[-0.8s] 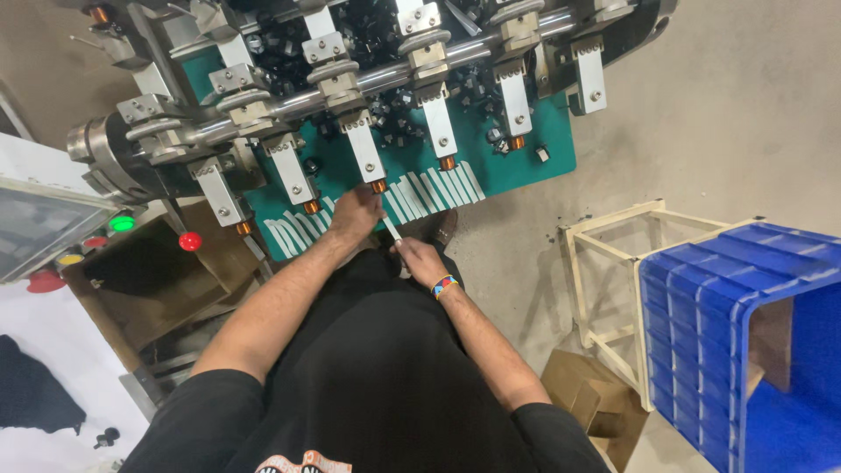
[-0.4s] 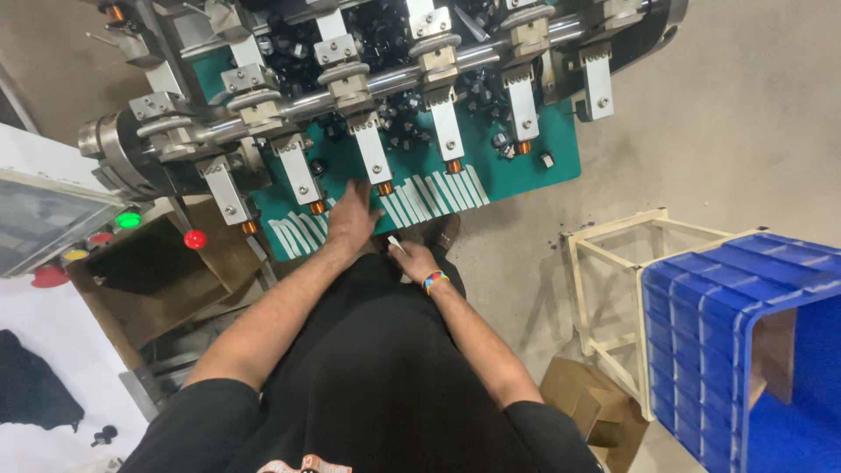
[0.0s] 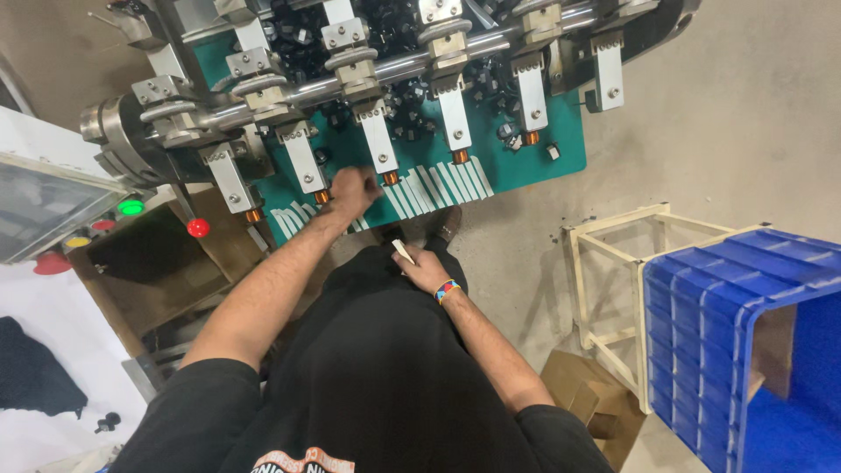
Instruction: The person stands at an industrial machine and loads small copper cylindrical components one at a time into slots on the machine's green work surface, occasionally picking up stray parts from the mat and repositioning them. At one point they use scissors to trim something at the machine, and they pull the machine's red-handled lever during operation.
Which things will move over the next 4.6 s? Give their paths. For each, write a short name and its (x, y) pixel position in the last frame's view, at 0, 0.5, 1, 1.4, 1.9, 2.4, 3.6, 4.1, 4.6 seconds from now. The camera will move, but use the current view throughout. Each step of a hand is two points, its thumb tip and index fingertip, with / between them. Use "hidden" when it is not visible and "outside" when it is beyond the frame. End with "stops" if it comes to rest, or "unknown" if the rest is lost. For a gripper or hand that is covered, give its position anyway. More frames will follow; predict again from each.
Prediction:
roll of masking tape: (403, 251) (402, 237) (390, 253) (387, 236) (384, 243) (378, 257) (327, 163) (320, 134) (320, 134)
left hand: (400, 185)/(387, 177) (387, 173)/(382, 152) (396, 244)/(386, 230) (379, 186)/(367, 156) (370, 187)/(362, 184) (381, 254)/(371, 240) (366, 259)/(357, 245) (380, 247)/(374, 233) (570, 97)/(568, 94)
right hand: (384, 243)/(381, 248) (389, 212)/(380, 229) (363, 244)/(366, 244) (371, 214)/(372, 237) (368, 218)/(362, 239) (346, 254)/(354, 250) (289, 167)/(287, 165) (365, 214)/(356, 201) (511, 201)/(509, 193)

